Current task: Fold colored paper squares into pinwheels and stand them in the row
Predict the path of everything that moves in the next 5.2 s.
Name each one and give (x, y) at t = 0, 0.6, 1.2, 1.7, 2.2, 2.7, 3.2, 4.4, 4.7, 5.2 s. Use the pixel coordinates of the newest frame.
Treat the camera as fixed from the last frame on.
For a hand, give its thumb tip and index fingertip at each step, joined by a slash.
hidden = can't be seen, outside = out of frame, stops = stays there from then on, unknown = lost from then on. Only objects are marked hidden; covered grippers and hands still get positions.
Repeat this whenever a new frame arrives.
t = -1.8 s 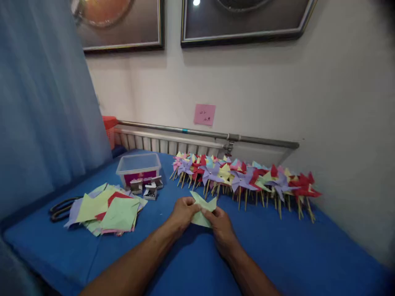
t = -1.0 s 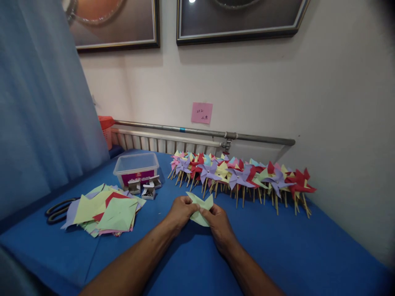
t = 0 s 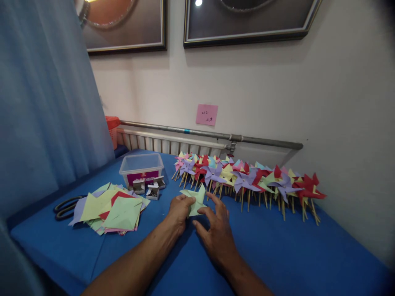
light green paper pinwheel: (196, 201) (197, 201) (201, 200) (202, 202) (204, 205) (206, 209) stops
left hand: (198, 198)/(192, 200) (199, 198)/(192, 201) (202, 202)/(198, 205) (204, 204)/(198, 208) (205, 205)/(201, 206) (206, 209)/(202, 210) (205, 209)/(203, 211) (153, 190)/(152, 194) (157, 189)/(156, 193) (151, 196)/(153, 197)
right hand: (197, 218)/(197, 212) (199, 214)/(196, 214) (206, 206)/(205, 213) (204, 208)/(204, 215) (205, 203)/(206, 200) (203, 207)/(207, 205) (205, 207)/(207, 203) (207, 206)/(206, 205) stops

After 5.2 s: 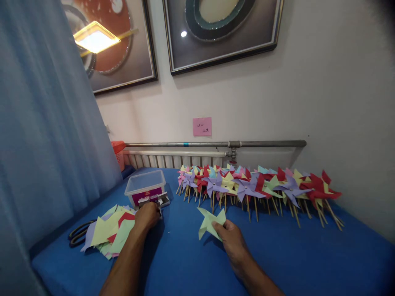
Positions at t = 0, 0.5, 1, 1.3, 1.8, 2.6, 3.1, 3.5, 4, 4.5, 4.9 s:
small metal pin: hidden hidden hidden hidden hidden (158, 206) (183, 217) (186, 223) (188, 222) (194, 223) (199, 223)
left hand: (156, 214)/(158, 215) (156, 212)/(157, 213) (153, 212)/(153, 213) (154, 212)/(154, 214) (154, 209)/(156, 211) (156, 207)/(158, 210) (180, 222)/(183, 224) (181, 223)/(186, 225) stops

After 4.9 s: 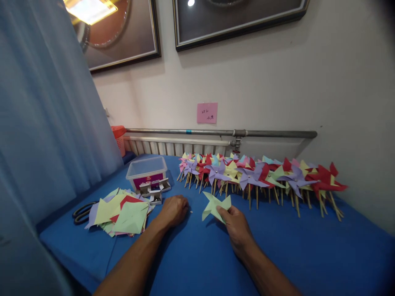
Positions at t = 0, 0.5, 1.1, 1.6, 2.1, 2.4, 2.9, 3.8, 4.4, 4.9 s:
light green paper pinwheel: (215, 207) (216, 205) (214, 208) (213, 208) (212, 210) (212, 211) (210, 209) (208, 211) (211, 210) (214, 209)
small metal pin: (200, 208) (209, 209) (208, 208) hidden hidden hidden hidden hidden hidden hidden
left hand: (185, 207)/(187, 209) (211, 210)/(210, 210) (209, 207)/(209, 211) (208, 207)/(207, 211) (207, 208)/(205, 211) (206, 208)/(205, 211) (207, 207)/(206, 211) (212, 212)/(208, 211) (206, 239)/(224, 255) unknown
right hand: (215, 205)/(215, 205) (214, 203)/(212, 201) (211, 205)/(208, 201) (210, 205)/(208, 204) (208, 206)/(210, 209) (207, 206)/(213, 213) (207, 206)/(210, 212) (206, 209)/(209, 207) unknown

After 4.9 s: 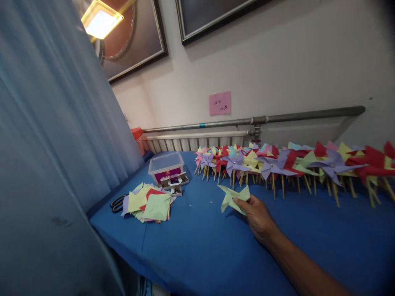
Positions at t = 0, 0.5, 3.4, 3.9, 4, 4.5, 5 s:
thin wooden stick: hidden hidden hidden hidden hidden (177, 155) (203, 180)

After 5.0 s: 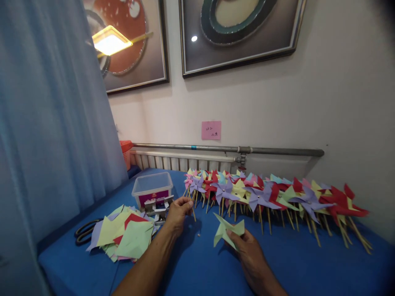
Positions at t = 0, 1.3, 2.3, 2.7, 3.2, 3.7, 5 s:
light green paper pinwheel: (228, 232) (234, 226) (233, 226) stops
thin wooden stick: (192, 209) (215, 220) (221, 229) (221, 234) stops
left hand: (195, 201)/(192, 203) (212, 223)/(215, 231) (216, 231)/(219, 236) (217, 233)/(223, 240) (217, 234)/(221, 241) stops
right hand: (225, 228)/(225, 225) (231, 227)/(236, 226) (229, 228)/(229, 218) (228, 226)/(230, 222) stops

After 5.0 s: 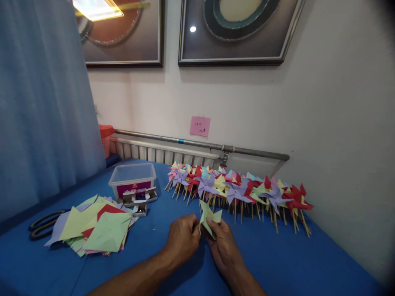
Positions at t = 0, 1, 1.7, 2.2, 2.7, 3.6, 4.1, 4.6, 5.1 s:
light green paper pinwheel: (209, 218) (214, 216) (222, 214) (214, 197) (213, 200) (355, 227) (327, 214) (309, 204) (333, 214)
thin wooden stick: (200, 225) (203, 227) (207, 228) (204, 213) (205, 216) (347, 242) (324, 228) (309, 221) (330, 228)
left hand: (197, 225)/(198, 232) (199, 226)/(199, 234) (198, 234)/(199, 239) (198, 222)/(197, 227) (199, 227)/(199, 234) (189, 214)/(188, 222) (188, 213)/(186, 221) (189, 217)/(187, 223) (189, 217)/(188, 224)
right hand: (207, 215)/(207, 214) (211, 214)/(213, 212) (219, 210)/(222, 208) (204, 217)/(203, 223) (202, 220)/(203, 224) (347, 246)/(337, 244) (325, 230)/(317, 229) (314, 227)/(307, 226) (329, 230)/(323, 231)

